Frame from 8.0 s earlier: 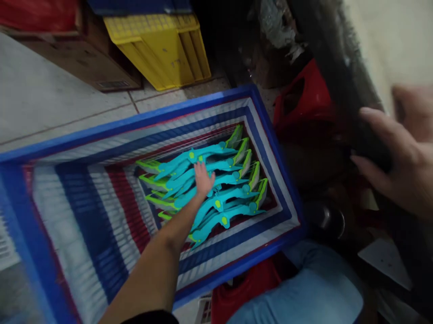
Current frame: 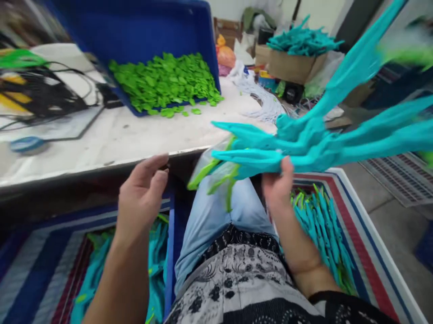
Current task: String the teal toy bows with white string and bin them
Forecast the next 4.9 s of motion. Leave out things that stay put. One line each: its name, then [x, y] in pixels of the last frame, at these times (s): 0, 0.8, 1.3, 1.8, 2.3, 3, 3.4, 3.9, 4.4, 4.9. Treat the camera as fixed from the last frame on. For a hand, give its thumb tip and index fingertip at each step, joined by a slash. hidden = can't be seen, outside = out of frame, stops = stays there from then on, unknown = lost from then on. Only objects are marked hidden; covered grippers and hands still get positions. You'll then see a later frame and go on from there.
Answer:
teal toy bow: [308, 124] [214, 195] [214, 192] [211, 186] [212, 186] [212, 186] [212, 186] [213, 184] [218, 185] [217, 186]
teal toy bow: [311, 144] [230, 209] [228, 209] [223, 203] stops
teal toy bow: [315, 157] [241, 218] [238, 219] [234, 213] stops
green plastic cap: hidden hidden hidden hidden hidden hidden hidden [197, 124] [215, 180] [216, 183]
handful of green plastic caps: hidden hidden hidden hidden [162, 106] [183, 119] [184, 123] stops
left hand: [176, 172]/[175, 158] [174, 221]/[172, 207] [179, 229]/[177, 226] [158, 162]/[158, 156] [151, 95]/[126, 89] [177, 115]/[177, 113] [162, 118]/[164, 117] [204, 169]/[206, 167] [216, 173]/[217, 174] [216, 175]/[217, 175]
right hand: [285, 156]/[281, 141] [228, 189]/[220, 185] [232, 184]/[222, 181] [230, 197]/[218, 182] [211, 103]/[213, 100] [183, 115]/[183, 115] [196, 128]/[197, 127] [195, 128]/[194, 127] [213, 183]/[215, 182] [214, 184]/[216, 177]

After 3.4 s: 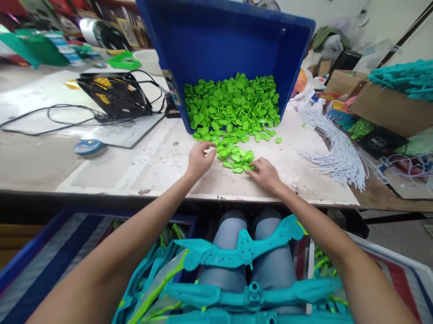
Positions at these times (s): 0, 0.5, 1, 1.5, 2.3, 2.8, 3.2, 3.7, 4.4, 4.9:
teal toy bow: [244, 249] [247, 246] [252, 249] [250, 250] [251, 250] [252, 239] [255, 238] [250, 240] [254, 238] [252, 234]
green plastic cap: hidden [253, 170] [255, 258] [253, 259] [251, 254] hidden hidden hidden hidden hidden
green plastic cap: hidden hidden hidden hidden hidden [264, 195] [260, 244] [254, 246] [255, 239] hidden
left hand: [216, 151]/[218, 148] [244, 230]/[245, 220] [257, 240]/[256, 235] [258, 247]/[255, 236] [255, 247]/[255, 233] [251, 250]/[255, 234] [256, 238]/[253, 234] [250, 240]/[256, 232] [254, 247]/[253, 227] [256, 240]/[250, 228]
right hand: [248, 167]/[249, 164] [249, 172]/[247, 168] [251, 259]/[252, 250] [251, 254]/[254, 240] [255, 184]/[250, 182] [264, 199]/[262, 194] [264, 247]/[257, 243] [256, 243]/[253, 243] [253, 248]/[256, 221] [252, 245]/[254, 220]

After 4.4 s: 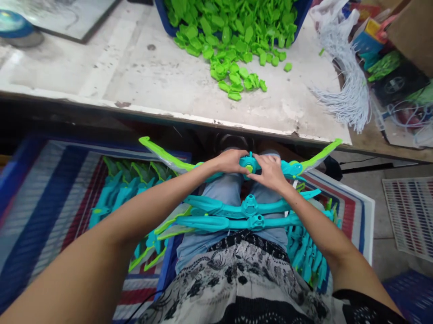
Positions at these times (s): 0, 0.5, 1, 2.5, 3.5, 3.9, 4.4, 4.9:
teal toy bow: [249, 166] [248, 162] [246, 160] [257, 170] [258, 168] [258, 168] [254, 167] [252, 168]
white string: hidden hidden hidden [341, 182] [345, 175] [336, 174] [327, 177] [271, 166]
green plastic cap: hidden hidden [245, 157] [257, 168] [258, 165] [258, 165] [253, 165] [251, 165]
left hand: [248, 173]/[247, 160] [250, 168]/[245, 160] [237, 168]/[249, 162] [311, 201]/[306, 198] [317, 194]/[320, 196] [318, 194]/[323, 198] [322, 197]/[314, 199] [216, 129]/[211, 136]
right hand: [247, 175]/[251, 155] [246, 173]/[249, 154] [264, 168]/[261, 158] [338, 218]/[331, 219] [335, 196]/[331, 198] [335, 198]/[330, 197] [323, 196]/[329, 186] [326, 192]/[339, 180]

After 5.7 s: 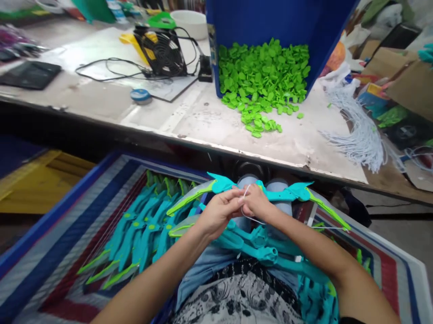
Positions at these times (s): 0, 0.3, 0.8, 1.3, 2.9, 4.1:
teal toy bow: [256, 192] [261, 191] [268, 193] [268, 193] [264, 199] [258, 204]
white string: [284, 226] [256, 210] [246, 190] [247, 190] [270, 216] [263, 220]
left hand: [245, 198]/[247, 199] [223, 188]/[222, 194] [200, 149]/[200, 153] [199, 146]/[200, 151] unknown
right hand: [239, 197]/[232, 188] [255, 193]/[245, 181] [256, 192]/[249, 182] [256, 192]/[249, 182] [179, 173]/[179, 176] [189, 164]/[187, 167]

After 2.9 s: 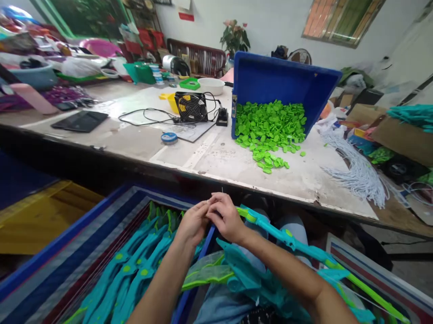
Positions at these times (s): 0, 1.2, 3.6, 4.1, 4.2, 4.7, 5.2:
teal toy bow: [288, 238] [283, 243] [147, 299] [181, 282] [180, 282] [178, 282] hidden
teal toy bow: [260, 277] [260, 277] [260, 277] [260, 277] [271, 278] [275, 277] [279, 268]
teal toy bow: [267, 293] [267, 293] [267, 293] [267, 293] [267, 297] [270, 298] [282, 305]
white string: [298, 257] [291, 261] [108, 306] [149, 304] [150, 301] hidden hidden
right hand: [208, 210]/[208, 214] [217, 201]/[213, 204] [266, 221]/[269, 215] [280, 271]/[283, 265] [278, 288]/[279, 270] [287, 315]/[279, 280] [293, 316]/[281, 285]

